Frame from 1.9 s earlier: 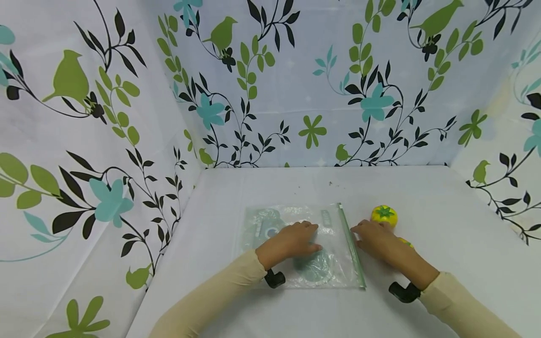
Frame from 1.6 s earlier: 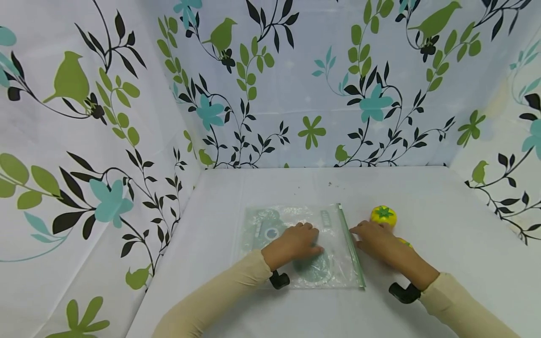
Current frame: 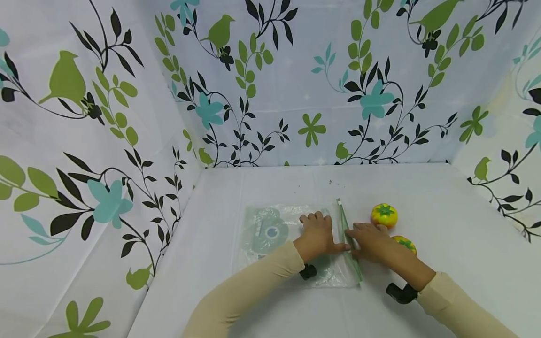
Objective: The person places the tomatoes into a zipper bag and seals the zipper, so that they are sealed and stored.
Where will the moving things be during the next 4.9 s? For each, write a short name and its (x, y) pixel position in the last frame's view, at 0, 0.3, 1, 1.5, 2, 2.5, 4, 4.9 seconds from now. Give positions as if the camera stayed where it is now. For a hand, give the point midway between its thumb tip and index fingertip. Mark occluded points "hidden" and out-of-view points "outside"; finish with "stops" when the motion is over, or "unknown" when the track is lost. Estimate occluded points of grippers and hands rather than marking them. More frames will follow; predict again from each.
left hand: (332, 235) (330, 235) (317, 233) (307, 232) (296, 232) stops
right hand: (342, 244) (342, 244) (342, 245) (344, 245) (344, 243) (344, 243) (373, 227) (404, 248)

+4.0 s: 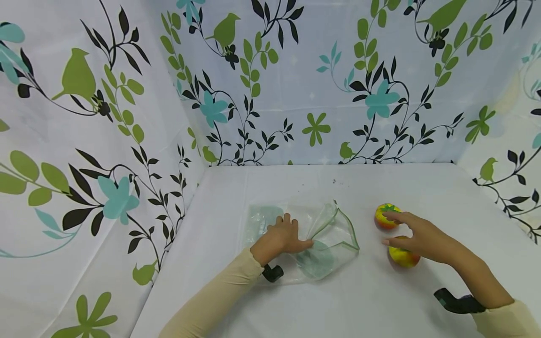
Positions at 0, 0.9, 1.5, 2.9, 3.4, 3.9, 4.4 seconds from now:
yellow-red tomato with green stem: (404, 252) (404, 252) (405, 251) (375, 229) (357, 229) (347, 232) (336, 233)
right hand: (377, 229) (407, 250) (405, 251) (374, 232) (356, 230) (347, 234) (338, 234)

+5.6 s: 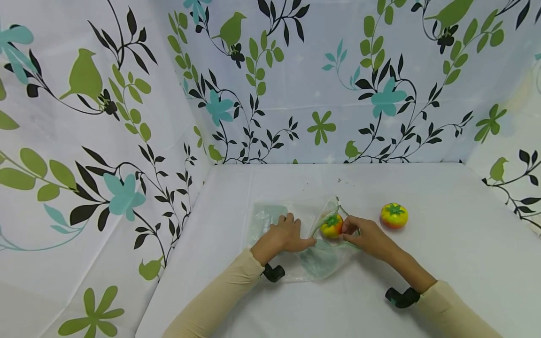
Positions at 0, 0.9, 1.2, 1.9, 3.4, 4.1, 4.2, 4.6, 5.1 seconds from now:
yellow-red tomato with green stem: (331, 226) (325, 222) (325, 221) (323, 219) stops
right hand: (337, 235) (330, 236) (328, 237) (323, 234) (335, 228) (374, 205) (378, 205) (388, 211) (394, 217)

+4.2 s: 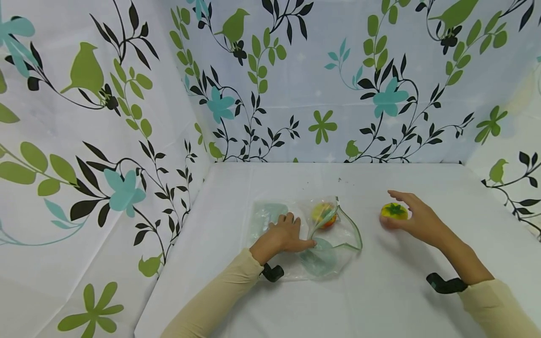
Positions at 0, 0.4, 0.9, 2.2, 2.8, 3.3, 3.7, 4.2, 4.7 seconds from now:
yellow-red tomato with green stem: (394, 215) (394, 215) (394, 216) (391, 216) (367, 221) (354, 227) (348, 229) (341, 237) (336, 238)
right hand: (379, 205) (389, 211) (394, 217) (388, 217) (368, 222) (354, 228) (348, 230) (343, 236) (339, 237)

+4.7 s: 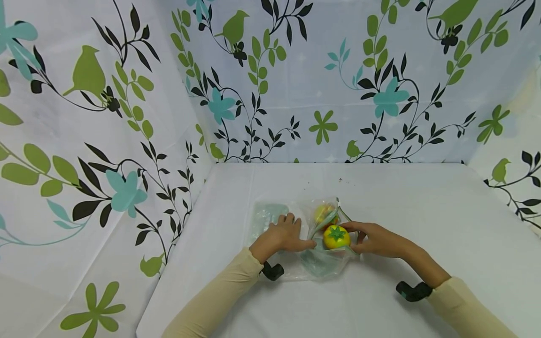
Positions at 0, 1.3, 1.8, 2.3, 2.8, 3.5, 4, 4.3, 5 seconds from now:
clear zipper bag with green seal: (302, 240) (303, 240) (302, 241) (302, 242) (303, 242) (300, 249) (304, 264) (304, 267) (308, 268)
yellow-red tomato with green stem: (325, 215) (325, 215) (325, 215) (325, 215) (325, 215) (325, 215) (313, 224) (307, 225) (302, 237)
left hand: (303, 231) (304, 229) (310, 219) (320, 195) (331, 196) (324, 200) (305, 202) (294, 201) (286, 206)
right hand: (339, 238) (356, 240) (346, 267) (343, 272) (343, 273) (350, 263) (357, 248) (361, 239) (363, 232)

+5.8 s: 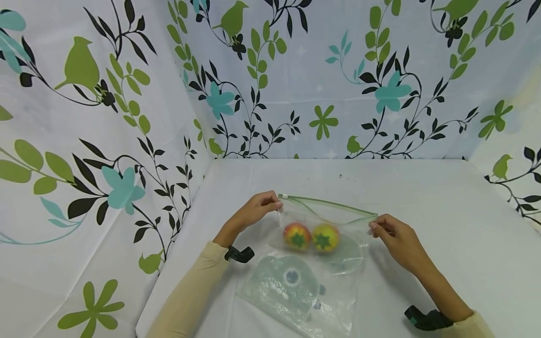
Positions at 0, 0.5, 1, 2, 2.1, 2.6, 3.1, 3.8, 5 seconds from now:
right hand: (365, 226) (367, 225) (365, 223) (364, 222) (365, 223) (363, 221) (357, 215) (315, 203) (278, 199)

